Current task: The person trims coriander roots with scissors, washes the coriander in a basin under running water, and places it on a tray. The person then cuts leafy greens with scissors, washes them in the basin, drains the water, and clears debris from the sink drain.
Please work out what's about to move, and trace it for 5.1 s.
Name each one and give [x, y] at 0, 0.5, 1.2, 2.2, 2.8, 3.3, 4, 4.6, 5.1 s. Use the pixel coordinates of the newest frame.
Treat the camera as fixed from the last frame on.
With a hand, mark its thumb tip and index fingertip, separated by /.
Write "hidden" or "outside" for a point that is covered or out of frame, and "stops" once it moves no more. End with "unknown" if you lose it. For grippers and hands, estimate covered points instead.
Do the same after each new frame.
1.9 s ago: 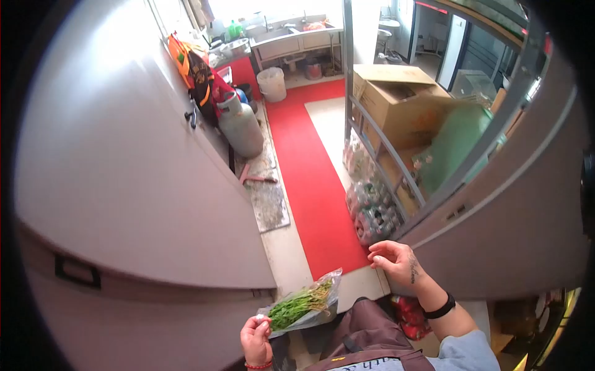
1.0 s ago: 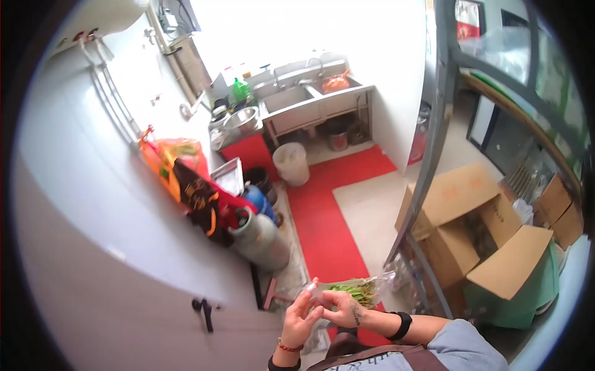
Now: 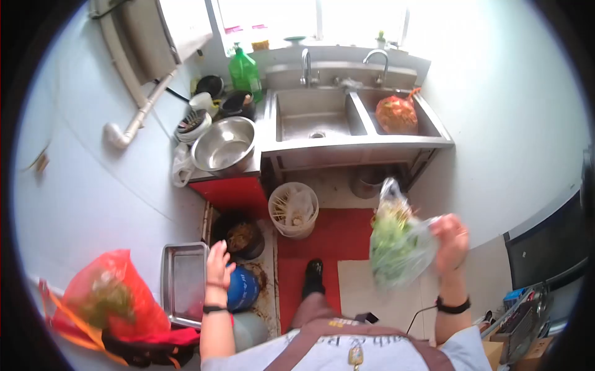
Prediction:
clear plastic bag of greens: [400, 243] [392, 106] [382, 94] [375, 98] [378, 105] [387, 121] [385, 133] [387, 131] [385, 128]
bunch of coriander: [394, 232] [395, 115] [382, 99] [377, 100] [379, 99] [389, 118] [388, 110] [380, 104] [374, 95]
round steel basin: [224, 145] [225, 144] [304, 103] [312, 126] stops
left hand: [223, 245]/[221, 242] [232, 164]/[235, 166] [298, 113]/[296, 116] [322, 100]/[315, 93] [348, 78]/[346, 73] [390, 127]/[378, 117] [386, 113]/[384, 111] [376, 102]/[376, 106] [369, 93]/[371, 99]
right hand: [443, 217]/[441, 232] [434, 64]/[435, 74] [396, 82]/[397, 85] [375, 103]/[376, 102] [361, 110]/[362, 108] [374, 114]/[373, 114] [400, 127]/[399, 126] [397, 129]/[391, 127] [386, 105]/[380, 98]

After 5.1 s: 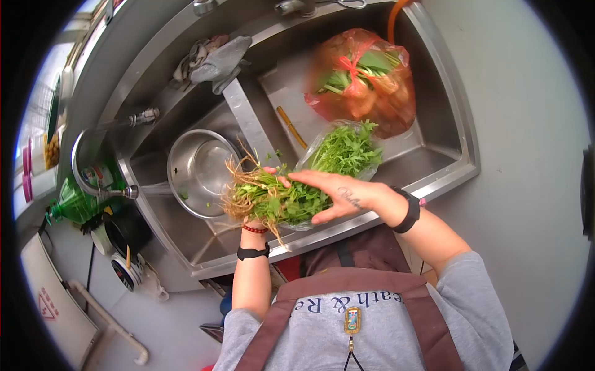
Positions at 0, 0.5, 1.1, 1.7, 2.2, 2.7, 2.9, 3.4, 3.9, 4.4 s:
bunch of coriander: [274, 198] [255, 185] [199, 259] [181, 288] [177, 296] [186, 274] [179, 286] [189, 263] [202, 270] [235, 296]
left hand: [259, 186]/[273, 167] [271, 198]/[264, 162] [198, 240]/[202, 217] [185, 282]/[178, 263] [185, 288]/[175, 274] [205, 264]/[195, 241] [178, 283]/[174, 257] [219, 274]/[209, 239] [209, 280]/[212, 264] [230, 302]/[240, 290]
right hand: [317, 215]/[296, 173] [278, 180]/[273, 165] [206, 247]/[201, 215] [185, 285]/[185, 264] [177, 288]/[177, 269] [175, 279]/[171, 253] [179, 264]/[178, 246] [177, 253]/[181, 222] [359, 24]/[359, 16] outside

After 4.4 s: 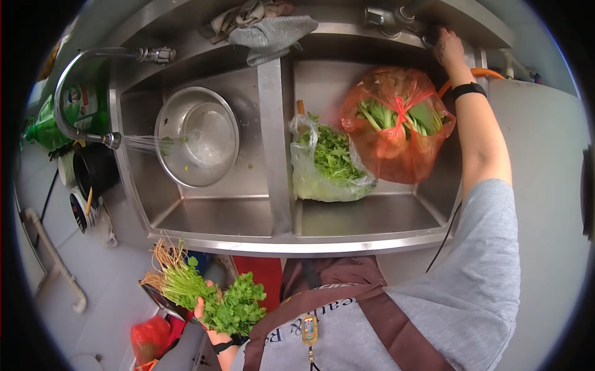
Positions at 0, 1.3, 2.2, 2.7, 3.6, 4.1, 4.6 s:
bunch of coriander: [203, 292] [183, 287] [172, 292] [176, 292] [179, 287] [181, 290] [186, 287]
metal scissors: [426, 37] [425, 111] [185, 286] [185, 287] [186, 277] stops
left hand: [197, 298]/[207, 286] [183, 292]/[184, 282] [165, 291]/[174, 288] [174, 294]/[174, 283] [168, 280]/[179, 276] [174, 283]/[183, 281] [183, 283]/[186, 282]
right hand: [440, 43]/[437, 30] [417, 114]/[421, 104] [186, 291]/[194, 287] [183, 293]/[191, 284] [187, 281]/[194, 277] [189, 277]/[195, 272] [184, 282]/[195, 275]

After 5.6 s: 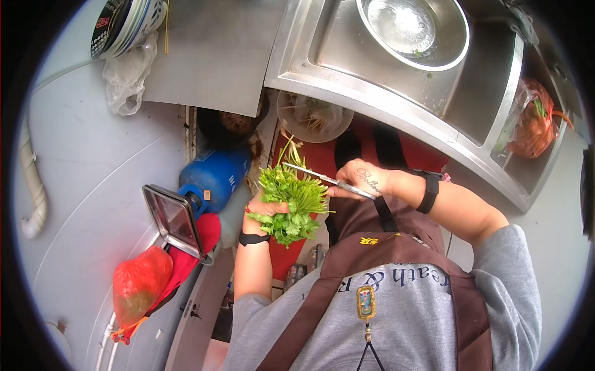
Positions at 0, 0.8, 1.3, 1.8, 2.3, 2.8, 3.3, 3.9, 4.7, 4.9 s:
bunch of coriander: [291, 199] [370, 98] [443, 19] [444, 8] [419, 37] [406, 25] [404, 25] [415, 27] [408, 16] [392, 26]
metal scissors: [335, 182] [452, 135] [460, 6] outside [468, 37] hidden hidden hidden [458, 33] [458, 33]
left hand: [288, 208]/[290, 177] [376, 99]/[366, 62] outside outside [410, 31]/[399, 22] [382, 27]/[375, 28] [383, 7]/[370, 5] [405, 11]/[407, 12] [372, 8]/[373, 20] [371, 3]/[379, 7]
right hand: [329, 194]/[355, 194] [448, 146]/[441, 144] [479, 27]/[485, 18] outside/[475, 5] [463, 37]/[470, 45] [421, 3]/outside [393, 30]/[386, 11] [405, 14]/[403, 16] [422, 19]/[425, 7] [394, 10]/[396, 12]

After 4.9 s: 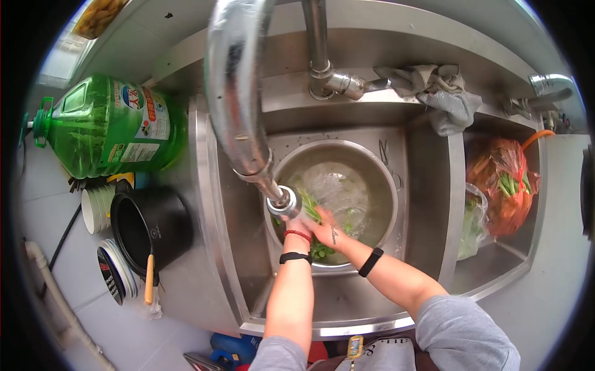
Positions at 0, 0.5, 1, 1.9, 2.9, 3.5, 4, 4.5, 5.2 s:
bunch of coriander: [314, 227] [327, 196] [297, 206] [311, 226] hidden [324, 230] [298, 230] [309, 216] [302, 223]
round steel basin: [331, 204] [333, 203] [329, 203] [324, 208] [365, 243] [333, 223] [322, 206] stops
left hand: [291, 201]/[301, 196] [282, 220]/[278, 206] [274, 235]/[272, 222] [285, 250]/[279, 245] [410, 302]/[408, 307] [286, 251]/[283, 253] [284, 232]/[296, 221] [298, 222]/[293, 211] [283, 219]/[289, 209]
right hand: [304, 221]/[313, 207] [327, 201]/[336, 184] [284, 218]/[275, 203] [312, 231]/[307, 203] [319, 300]/[312, 276] [313, 236]/[316, 215] [303, 238]/[299, 229] [326, 192]/[325, 184] [310, 213]/[308, 199]

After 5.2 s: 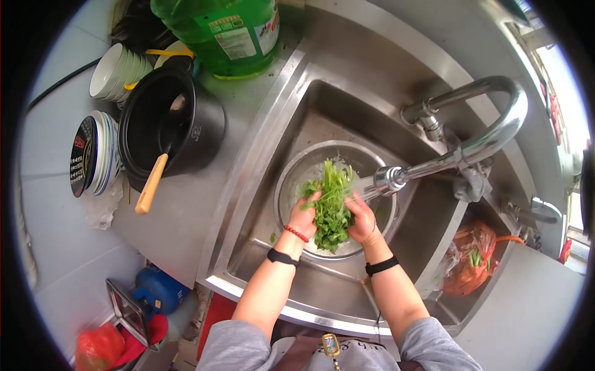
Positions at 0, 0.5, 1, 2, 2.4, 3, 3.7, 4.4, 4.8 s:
bunch of coriander: [331, 204] [350, 195] [352, 176] [316, 187] [350, 195] [353, 193] [355, 200] [377, 232] [365, 271]
left hand: [320, 193]/[325, 187] [348, 198]/[345, 172] [360, 175]/[351, 169] [315, 184]/[302, 188] [363, 222]/[357, 193] [361, 201]/[361, 191] [367, 208]/[368, 196] [372, 254]/[362, 211] [376, 283]/[388, 262]
right hand: [347, 199]/[344, 187] [362, 202]/[364, 184] [363, 185]/[361, 176] [319, 194]/[316, 191] [359, 204]/[348, 197] [340, 192]/[348, 169] [427, 190]/[434, 176] [378, 227]/[379, 213] [355, 269]/[358, 254]

